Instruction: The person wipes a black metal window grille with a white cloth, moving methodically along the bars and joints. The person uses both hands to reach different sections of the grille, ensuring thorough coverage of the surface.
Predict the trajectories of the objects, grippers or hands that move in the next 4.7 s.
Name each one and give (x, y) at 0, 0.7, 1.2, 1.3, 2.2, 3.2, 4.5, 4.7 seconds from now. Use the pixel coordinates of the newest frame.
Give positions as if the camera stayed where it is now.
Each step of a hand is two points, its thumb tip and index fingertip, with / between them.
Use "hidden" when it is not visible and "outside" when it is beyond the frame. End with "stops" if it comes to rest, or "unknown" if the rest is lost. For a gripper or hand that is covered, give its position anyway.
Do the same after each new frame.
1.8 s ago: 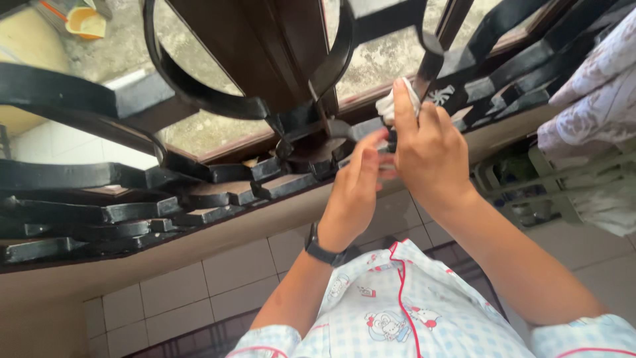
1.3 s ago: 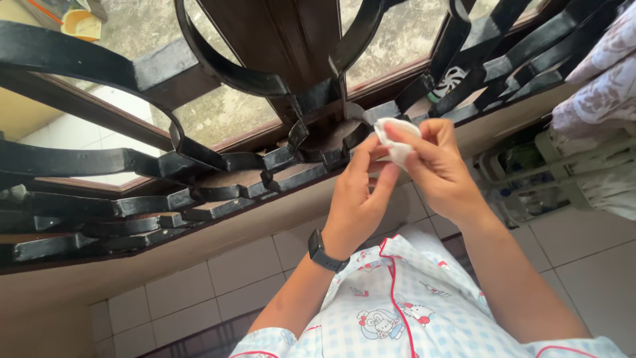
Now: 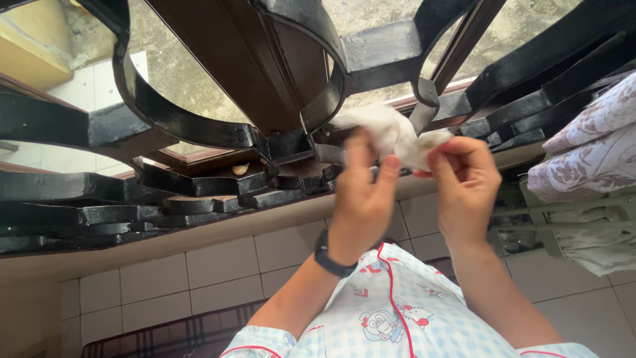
white cloth: (396, 133) (396, 115) (407, 120) (415, 113) (369, 121) (351, 139) (342, 127) (335, 106)
left hand: (395, 159)/(386, 129) (441, 183)/(409, 120) (450, 199)/(421, 128) (454, 201)/(424, 124) (434, 184)/(360, 123) (377, 175)/(356, 149) (357, 165)/(317, 99) (357, 165)/(307, 102)
right hand: (437, 152)/(444, 141) (431, 175)/(415, 133) (430, 186)/(421, 145) (440, 188)/(415, 147) (376, 186)/(389, 156) (353, 162)/(353, 122) (339, 142)/(339, 112) (335, 119)/(334, 90)

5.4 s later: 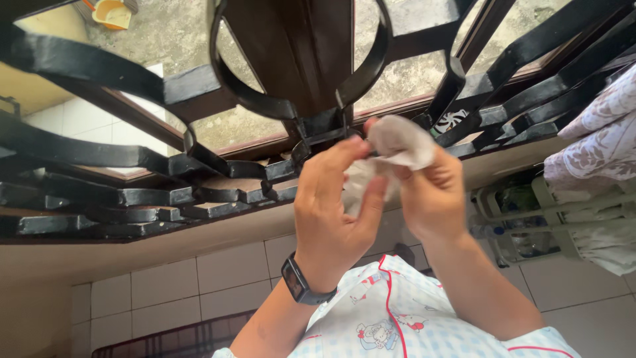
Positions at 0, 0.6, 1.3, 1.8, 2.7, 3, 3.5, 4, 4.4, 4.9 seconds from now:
white cloth: (392, 151) (385, 177) (401, 81) (402, 22) (351, 110) (357, 120) (352, 121) (352, 117) (343, 144) (336, 120)
left hand: (377, 178)/(361, 146) (363, 182)/(368, 175) (418, 143)/(391, 65) (366, 90)/outside (438, 141)/(356, 87) (430, 142)/(380, 93) (439, 150)/(382, 93) (413, 141)/(374, 87) (339, 176)/(288, 131) (300, 164)/(273, 121)
right hand: (395, 161)/(387, 132) (409, 138)/(432, 112) (419, 132)/(446, 101) (414, 83)/(430, 32) (451, 113)/(452, 88) (433, 127)/(441, 99) (437, 122)/(433, 104) (413, 144)/(412, 129) (365, 176)/(350, 144) (324, 153)/(329, 128)

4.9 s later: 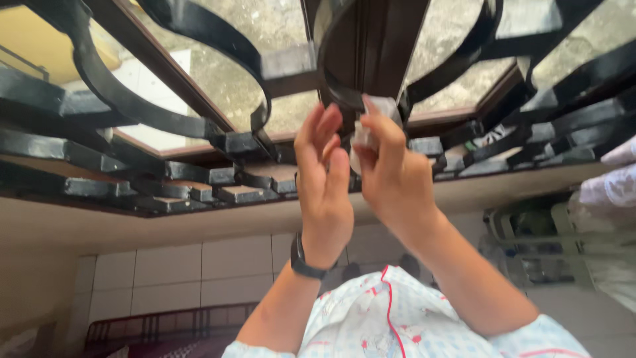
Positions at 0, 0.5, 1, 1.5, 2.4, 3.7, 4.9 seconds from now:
white cloth: (378, 115) (369, 117) (337, 70) (360, 81) outside hidden outside
left hand: (339, 153)/(317, 109) (306, 155)/(327, 91) (284, 196)/(287, 106) (308, 192)/(297, 134) outside outside outside
right hand: (360, 146)/(371, 122) (365, 129)/(366, 90) (322, 66)/(370, 22) (373, 106)/(383, 95) outside unknown

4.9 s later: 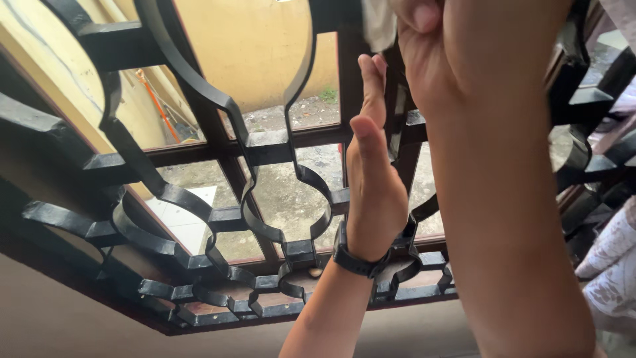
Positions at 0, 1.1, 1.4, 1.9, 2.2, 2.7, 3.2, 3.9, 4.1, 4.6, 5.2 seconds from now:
white cloth: (379, 22) (513, 71) (433, 42) (408, 65) (446, 109) (440, 141) (432, 154) (499, 136) (490, 146) (518, 167) (439, 195)
left hand: (353, 125)/(374, 65) (364, 177)/(354, 107) (386, 177)/(377, 114) (376, 187)/(365, 126) (388, 196)/(387, 141) (419, 191)/(402, 139) (419, 192)/(396, 139) (429, 202)/(420, 168) (438, 207)/(433, 173) (473, 228)/(461, 198) (412, 222)/(403, 189)
right hand: outside/(450, 10) (504, 101)/(498, 81) (452, 61)/(444, 76) (426, 108)/(413, 95) (467, 116)/(458, 105) (425, 148)/(427, 146) (425, 172)/(434, 152) (507, 176)/(509, 138) (491, 165)/(475, 146) (503, 175)/(513, 176) (441, 221)/(442, 197)

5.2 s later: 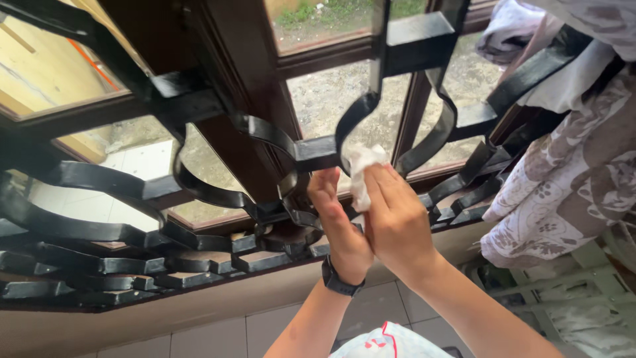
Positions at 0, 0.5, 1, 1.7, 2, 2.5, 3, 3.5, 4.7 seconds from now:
white cloth: (364, 169) (375, 75) (339, 86) (360, 181) (365, 184) (367, 193) (375, 199) (376, 192) (387, 212)
left hand: (327, 209)/(326, 165) (319, 215)/(334, 161) (309, 211)/(318, 171) (306, 211)/(309, 179) (303, 194)/(338, 165) (305, 187)/(356, 170) (310, 178)/(359, 153) (313, 174)/(359, 152) (331, 211)/(341, 197)
right hand: (367, 199)/(366, 172) (364, 110)/(361, 108) (334, 109)/(336, 108) (350, 206)/(354, 180) (366, 219)/(363, 192) (366, 223)/(361, 195) (386, 229)/(378, 180) (384, 229)/(378, 174) (387, 247)/(384, 216)

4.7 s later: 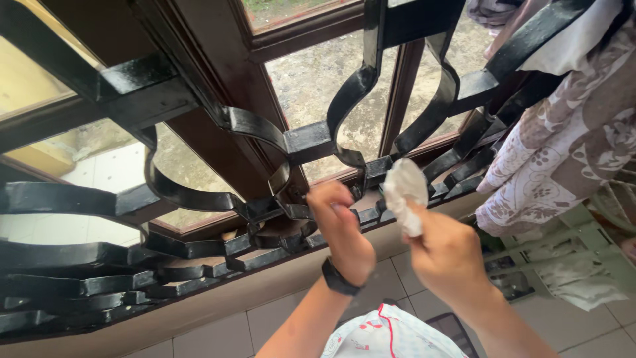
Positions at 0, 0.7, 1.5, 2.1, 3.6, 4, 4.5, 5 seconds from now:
white cloth: (404, 193) (437, 185) (490, 83) (448, 133) (486, 57) (489, 120) (423, 163) (437, 150)
left hand: (351, 201)/(355, 185) (422, 200)/(417, 194) (455, 100)/(442, 78) (425, 161)/(423, 129) (410, 134)/(396, 91) (418, 189)/(426, 163) (417, 221)/(426, 204) (402, 221)/(405, 205)
right hand: (410, 230)/(404, 197) (460, 190)/(473, 172) (499, 141)/(514, 117) (456, 142)/(468, 139) (503, 84)/(485, 60) (507, 132)/(495, 113) (431, 181)/(428, 158) (449, 164)/(441, 145)

